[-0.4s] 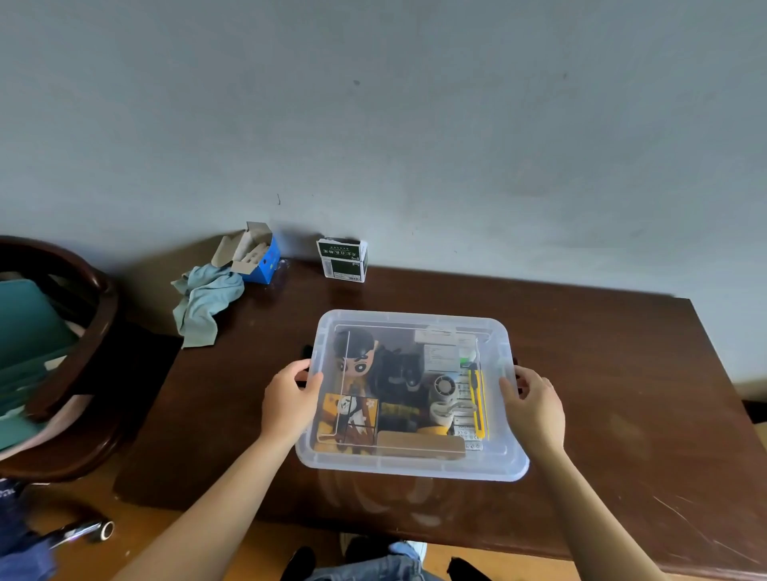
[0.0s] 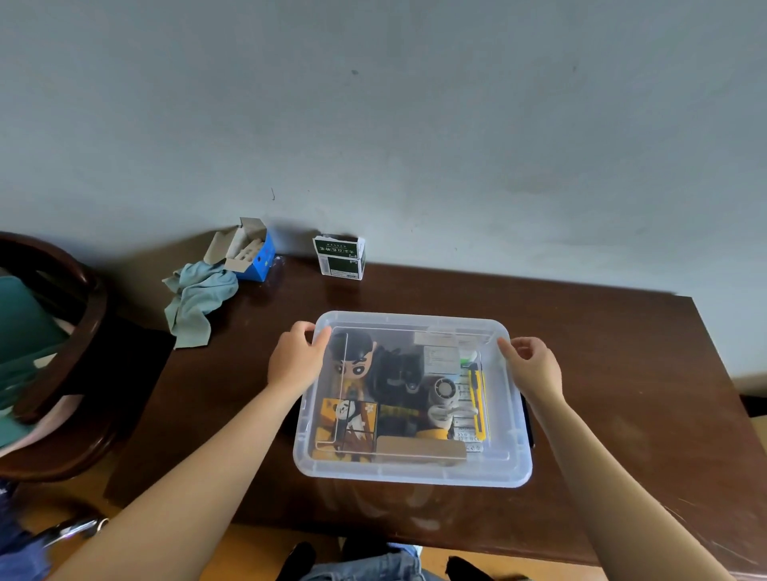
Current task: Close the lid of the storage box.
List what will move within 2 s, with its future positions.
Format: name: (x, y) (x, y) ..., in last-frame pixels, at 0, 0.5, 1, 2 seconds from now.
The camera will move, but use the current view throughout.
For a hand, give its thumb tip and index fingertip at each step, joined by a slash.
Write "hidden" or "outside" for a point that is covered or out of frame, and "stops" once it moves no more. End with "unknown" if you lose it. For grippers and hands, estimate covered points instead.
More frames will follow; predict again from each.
left hand: (324, 324)/(313, 326) (330, 311)/(326, 327) (317, 374)/(313, 389) (324, 378)/(303, 356)
right hand: (501, 337)/(510, 349) (505, 328)/(502, 349) (513, 385)/(512, 394) (509, 396)/(517, 384)

